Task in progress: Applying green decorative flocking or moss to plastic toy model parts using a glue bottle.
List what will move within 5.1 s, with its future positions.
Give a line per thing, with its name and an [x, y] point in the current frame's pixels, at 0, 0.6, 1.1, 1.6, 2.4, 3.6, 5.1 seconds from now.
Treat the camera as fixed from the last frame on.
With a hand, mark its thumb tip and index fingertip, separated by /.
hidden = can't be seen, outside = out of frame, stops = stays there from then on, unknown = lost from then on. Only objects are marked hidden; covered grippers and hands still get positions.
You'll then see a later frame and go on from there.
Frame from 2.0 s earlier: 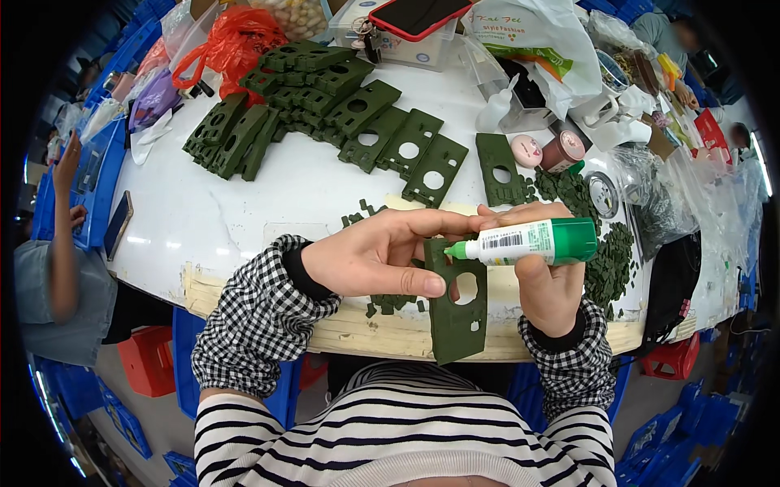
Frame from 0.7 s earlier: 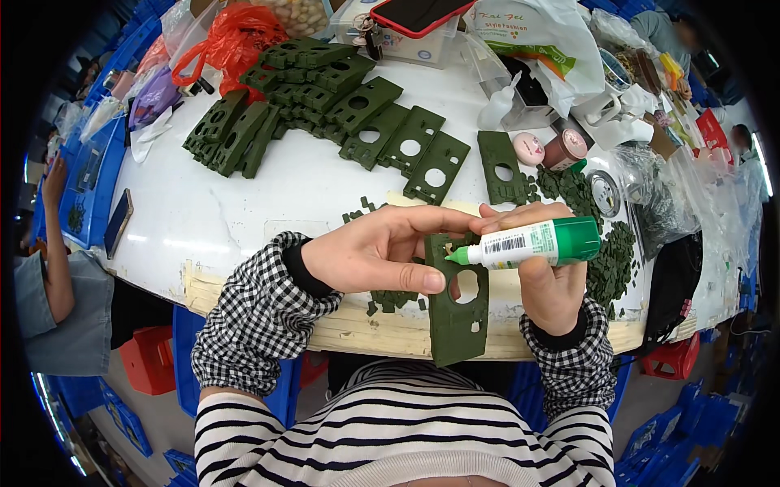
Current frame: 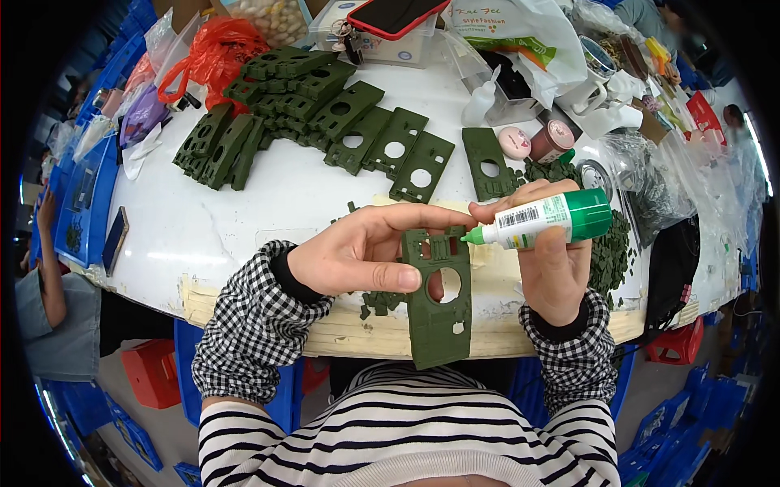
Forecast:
white and green glue bottle: [544, 220] [541, 222] [541, 224] [540, 223] [569, 201] [594, 216] [571, 226]
green plastic toy tank hull: [439, 298] [437, 299] [436, 297] [357, 248] [272, 195] [295, 209] [295, 209]
green plastic toy tank hull: hidden hidden hidden hidden hidden [452, 211] [456, 239]
right hand: [556, 233]/[515, 204] [552, 235]/[514, 204] [556, 238]/[513, 209] [551, 238]/[512, 207] [598, 199]/[556, 179] [608, 233]/[572, 183] [566, 245]/[558, 195]

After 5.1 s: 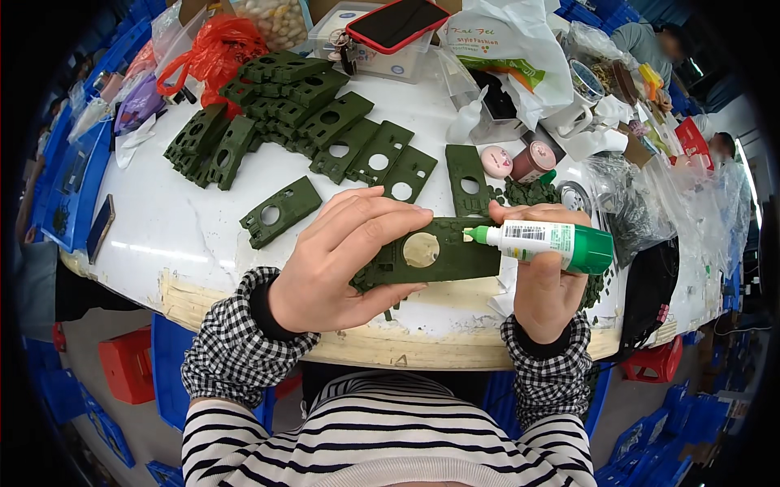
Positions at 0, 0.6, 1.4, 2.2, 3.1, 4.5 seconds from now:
white and green glue bottle: [544, 242] [543, 244] [549, 241] [514, 262] [514, 262] [540, 249]
green plastic toy tank hull: [431, 251] [430, 249] [413, 232] [438, 307] [436, 307] [428, 306]
left hand: [412, 283]/[423, 215] [411, 282]/[419, 213] [398, 270]/[386, 158] [424, 310]/[456, 236] [427, 306]/[461, 236] [419, 300]/[455, 233]
right hand: [537, 260]/[533, 213] [532, 260]/[528, 214] [588, 256]/[529, 218] [495, 290]/[484, 233] [507, 288]/[488, 235] [538, 265]/[514, 229]

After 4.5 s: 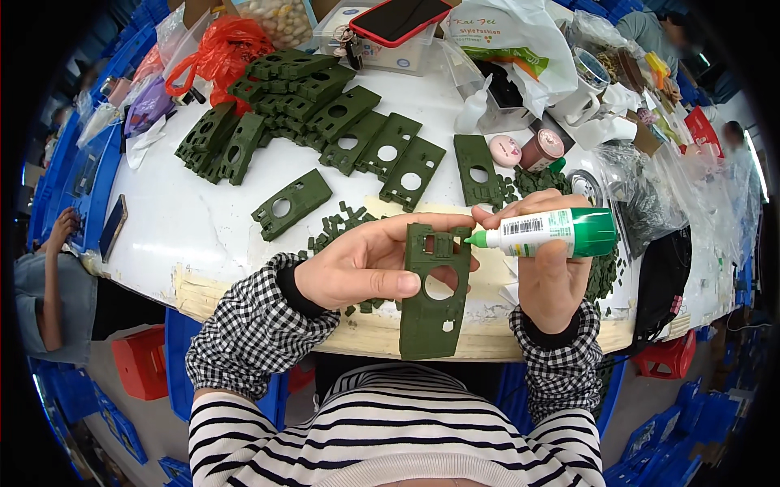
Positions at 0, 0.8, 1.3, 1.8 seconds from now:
white and green glue bottle: [546, 233] [546, 235] [542, 236] [526, 247]
right hand: [544, 248]/[520, 213] [548, 250]/[524, 211] [540, 251]/[517, 215] [516, 275]/[496, 222]

